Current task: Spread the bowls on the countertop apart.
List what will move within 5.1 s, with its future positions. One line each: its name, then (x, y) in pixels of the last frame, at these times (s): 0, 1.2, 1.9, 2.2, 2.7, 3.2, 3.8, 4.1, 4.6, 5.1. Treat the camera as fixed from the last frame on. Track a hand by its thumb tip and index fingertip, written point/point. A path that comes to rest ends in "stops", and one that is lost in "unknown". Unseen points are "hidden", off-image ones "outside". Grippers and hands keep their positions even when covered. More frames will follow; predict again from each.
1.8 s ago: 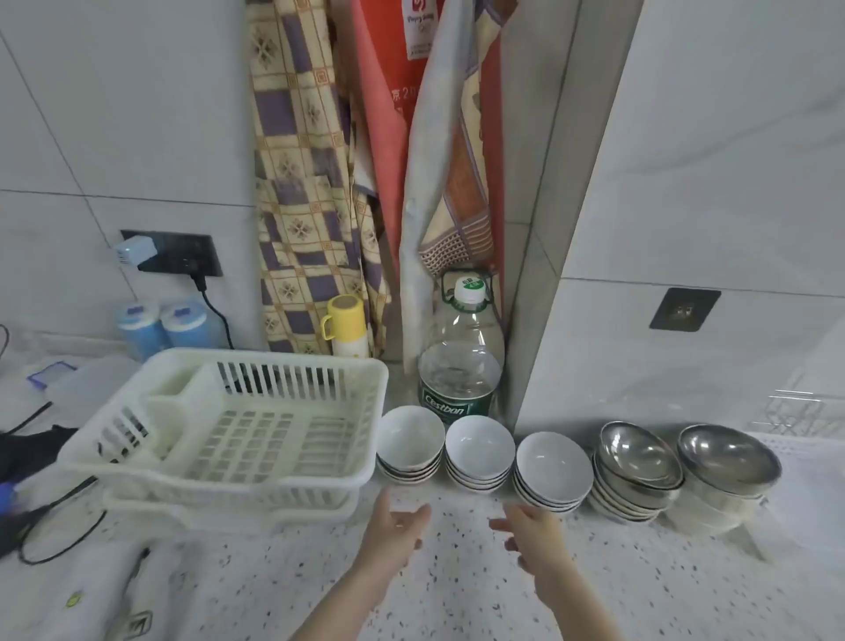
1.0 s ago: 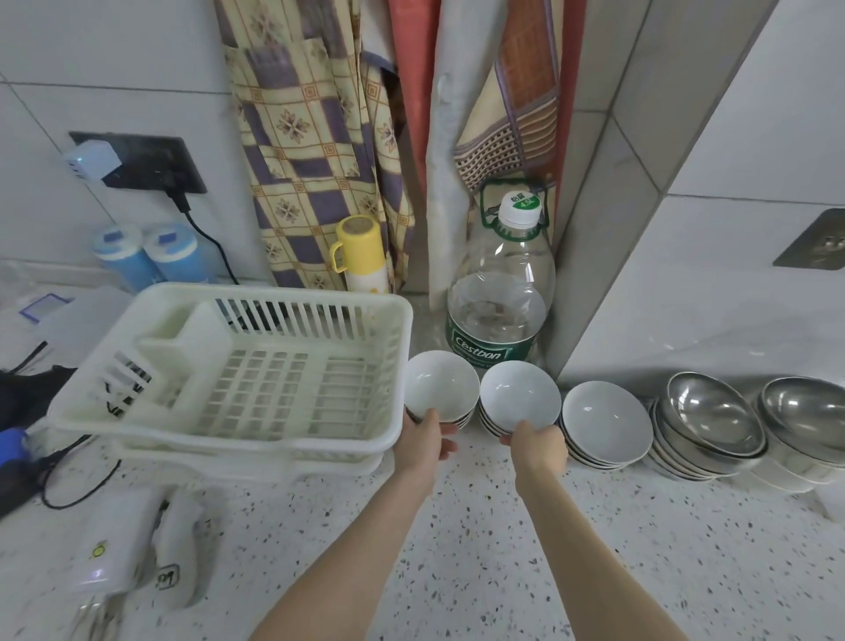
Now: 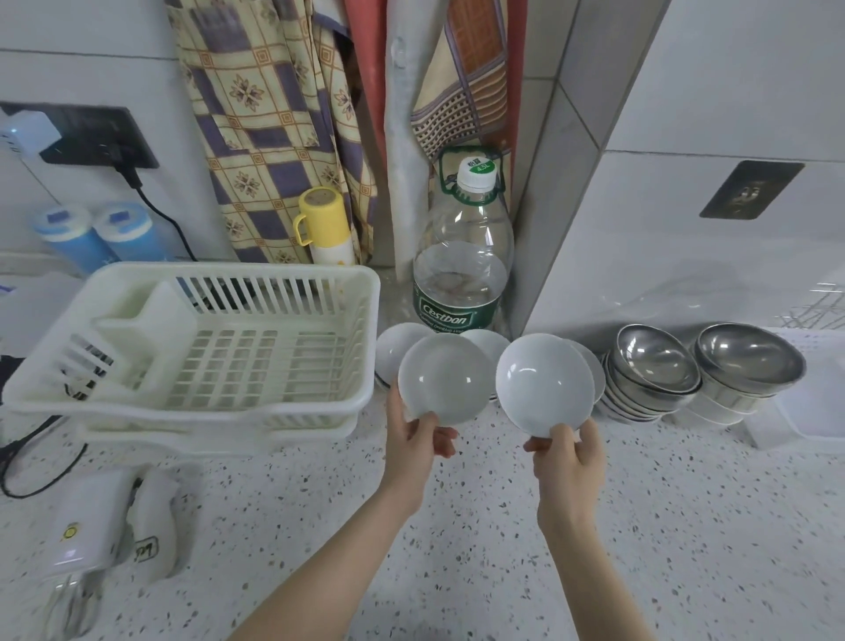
white ceramic bowl: (445, 379) (400, 439) (400, 438) (402, 439) stops
white ceramic bowl: (545, 385) (491, 441) (489, 440) (486, 441) stops
white ceramic bowl: (399, 352) (399, 352) (399, 352) (399, 352) (399, 352) (399, 352) (409, 356) (409, 357) (410, 353) (413, 364)
left hand: (431, 414)/(414, 367) (388, 475)/(378, 429) (399, 463)/(378, 434) (404, 468)/(383, 437) (386, 459)/(363, 435) (409, 372)/(371, 369) (400, 387)/(381, 357) (400, 382)/(387, 359) (402, 381)/(398, 367) (407, 395)/(406, 382)
right hand: (555, 435)/(549, 402) (512, 478)/(514, 443) (498, 474)/(504, 457) (490, 470)/(503, 457) (534, 452)/(533, 446) (496, 380)/(487, 398) (502, 386)/(493, 389) (500, 390)/(492, 391) (503, 384)/(496, 382) (528, 382)/(543, 351)

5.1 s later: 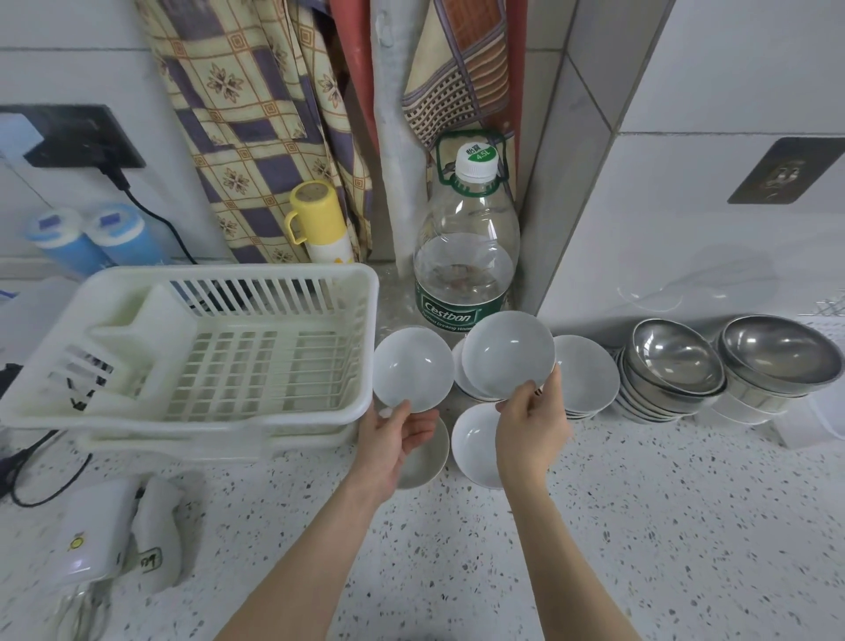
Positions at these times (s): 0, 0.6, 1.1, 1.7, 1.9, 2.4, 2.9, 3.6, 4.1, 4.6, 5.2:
white ceramic bowl: (413, 369) (405, 458) (261, 526) (221, 508) (223, 501) (226, 494) (225, 499) (216, 499) stops
white ceramic bowl: (508, 354) (528, 440) (405, 507) (310, 521) (320, 506) (317, 497) stops
left hand: (408, 401)/(407, 388) (400, 498)/(371, 445) (259, 571)/(223, 524) (215, 541)/(201, 500) (214, 533)/(200, 491) (212, 528)/(207, 487) (208, 528)/(206, 486) (196, 528)/(194, 482) (173, 523)/(168, 503) (361, 464)/(370, 478) (410, 387)/(399, 380)
right hand: (536, 387)/(551, 353) (562, 484)/(550, 444) (448, 532)/(431, 496) (339, 549)/(349, 512) (341, 539)/(363, 502) (337, 524)/(357, 491) (335, 519)/(362, 490) (332, 526)/(358, 493) (347, 517)/(352, 509) (486, 458)/(470, 461) (503, 396)/(496, 405)

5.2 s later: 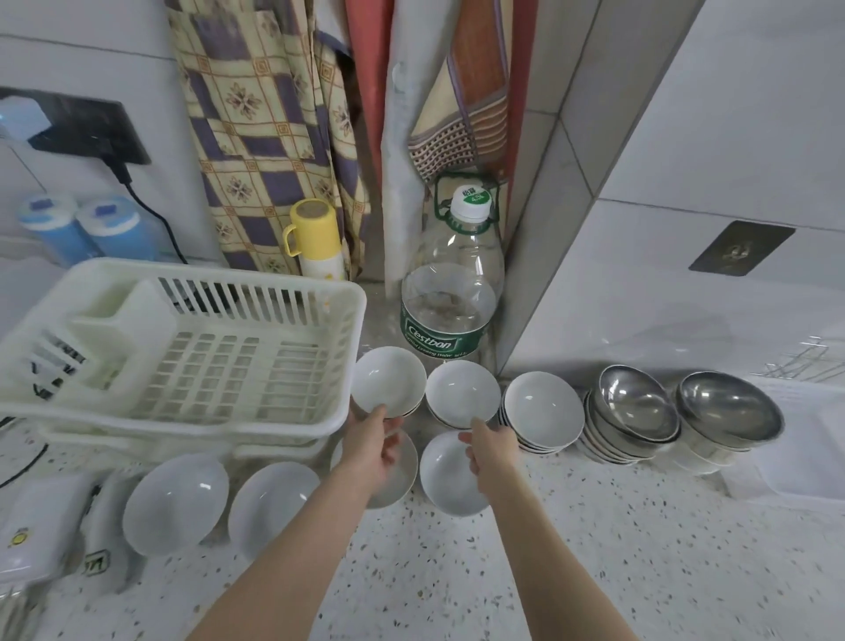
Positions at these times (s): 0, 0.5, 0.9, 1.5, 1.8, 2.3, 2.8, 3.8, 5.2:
white ceramic bowl: (388, 381) (389, 380) (388, 378) (394, 404) (387, 469) (345, 574) (354, 577) (356, 567) (346, 558)
white ceramic bowl: (462, 393) (462, 393) (463, 393) (483, 427) (494, 497) (456, 598) (465, 579) stops
left hand: (385, 408)/(375, 400) (375, 414)/(368, 381) (376, 413)/(373, 389) (378, 438)/(365, 399) (362, 499)/(353, 437) (311, 598)/(311, 537) (321, 605)/(318, 542) (339, 596)/(318, 541) (526, 457)/(502, 427)
right hand: (474, 426)/(467, 434) (475, 428)/(461, 430) (478, 424)/(466, 423) (491, 479)/(478, 478) (497, 550)/(488, 565) outside (478, 636)/(464, 628) (472, 623)/(465, 602) (599, 508)/(587, 496)

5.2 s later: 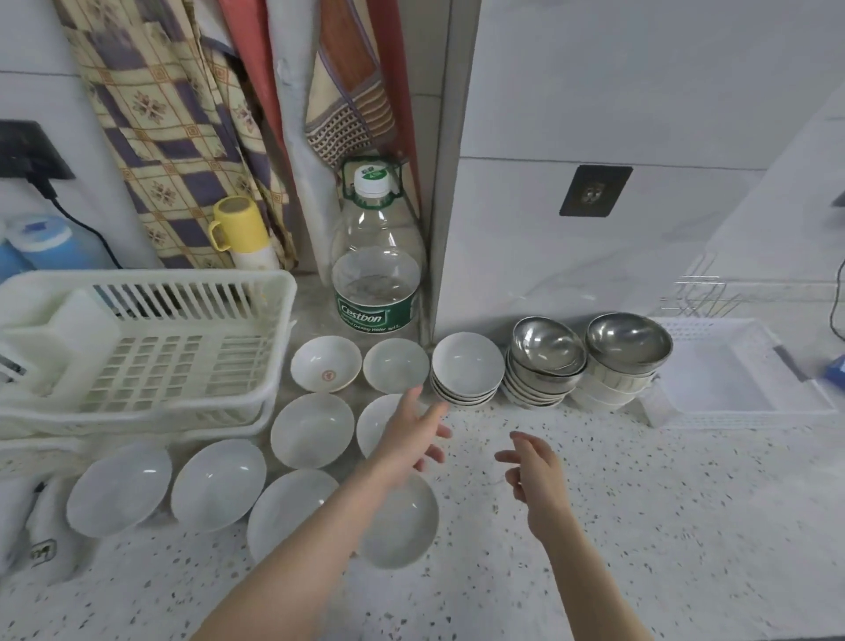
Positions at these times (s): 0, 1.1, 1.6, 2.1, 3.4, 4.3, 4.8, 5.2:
white ceramic bowl: (467, 363) (458, 360) (389, 399) (367, 423) (392, 460) (489, 529) (486, 537) (484, 537)
white ceramic bowl: hidden (486, 372) (465, 366) (475, 383) (472, 446) stops
left hand: (443, 402)/(426, 381) (434, 383)/(431, 347) (370, 430)/(366, 389) (348, 457)/(347, 419) (370, 487)/(367, 445) (492, 557)/(456, 475) (490, 587)/(456, 484) (489, 587)/(461, 491)
right hand: (517, 440)/(508, 434) (496, 398)/(486, 419) (481, 393)/(482, 392) (501, 413)/(495, 391) (486, 466)/(486, 459) (528, 557)/(512, 530) (523, 563)/(509, 532) (520, 560)/(509, 531)

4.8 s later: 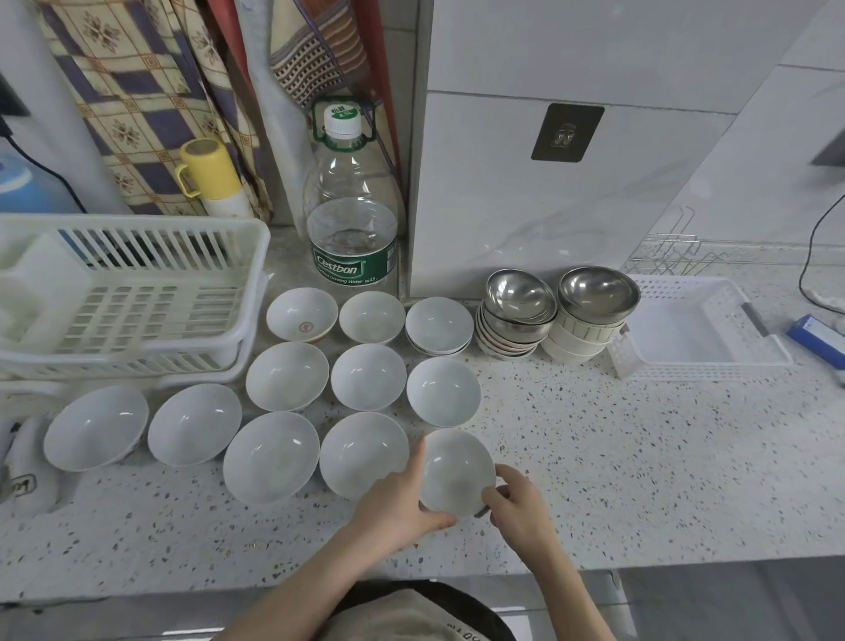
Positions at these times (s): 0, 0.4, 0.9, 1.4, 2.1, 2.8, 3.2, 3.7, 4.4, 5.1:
white ceramic bowl: (438, 324) (438, 324) (438, 324) (440, 323) (439, 320) (430, 348) (415, 372) (402, 383) (492, 438) (551, 474)
small steel bowl: (520, 297) (520, 297) (520, 297) (518, 296) (523, 297) (553, 372) (527, 396) (515, 394) stops
left hand: (454, 515)/(427, 425) (453, 515)/(432, 431) (427, 351)/(409, 334) (420, 336)/(411, 320) (410, 326)/(420, 300) (396, 371)/(400, 338) (382, 396)/(385, 363) (368, 408)/(374, 371) (450, 449)/(463, 410) (562, 493)/(529, 445)
right hand: (487, 496)/(476, 469) (485, 493)/(477, 469) (544, 369)/(540, 368) (549, 310)/(558, 330) (559, 305)/(561, 316) (586, 404)/(571, 417) (554, 425)/(539, 428) (533, 425)/(527, 424) (531, 445)/(517, 449) (576, 489)/(566, 481)

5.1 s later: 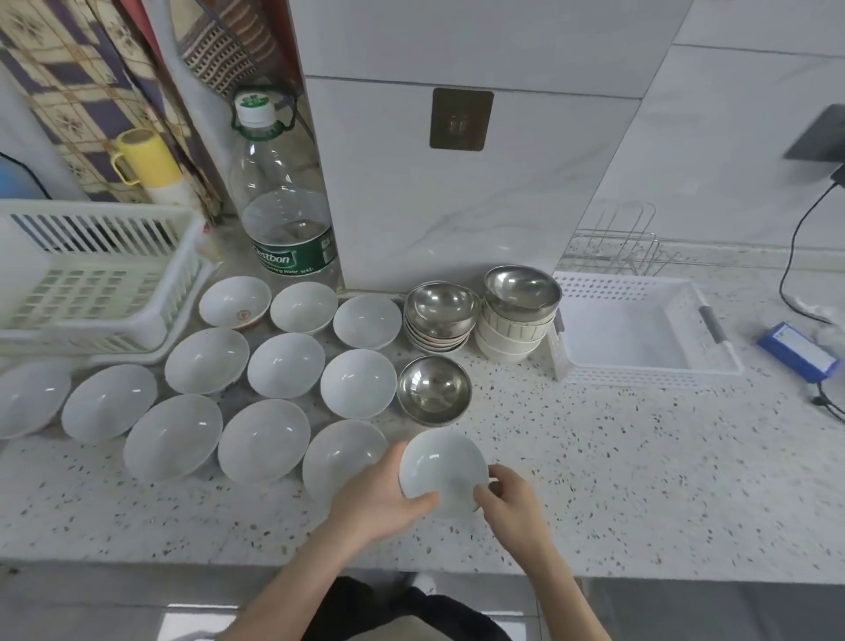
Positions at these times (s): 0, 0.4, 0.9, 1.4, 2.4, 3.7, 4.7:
small steel bowl: (441, 308) (441, 308) (441, 308) (441, 308) (385, 296) (364, 337) (410, 369)
white ceramic bowl: hidden hidden hidden hidden (441, 311) (487, 349) (524, 403)
left hand: (442, 491)/(425, 441) (437, 515)/(413, 432) (429, 508)/(401, 431) (431, 340)/(407, 329) (366, 328)/(376, 324) (345, 366)/(352, 368) (392, 402)/(400, 401)
right hand: (475, 489)/(468, 480) (465, 481)/(464, 470) (465, 479)/(462, 464) (495, 377)/(489, 379) (458, 325)/(456, 344) (509, 383)/(519, 347) (548, 438)/(553, 403)

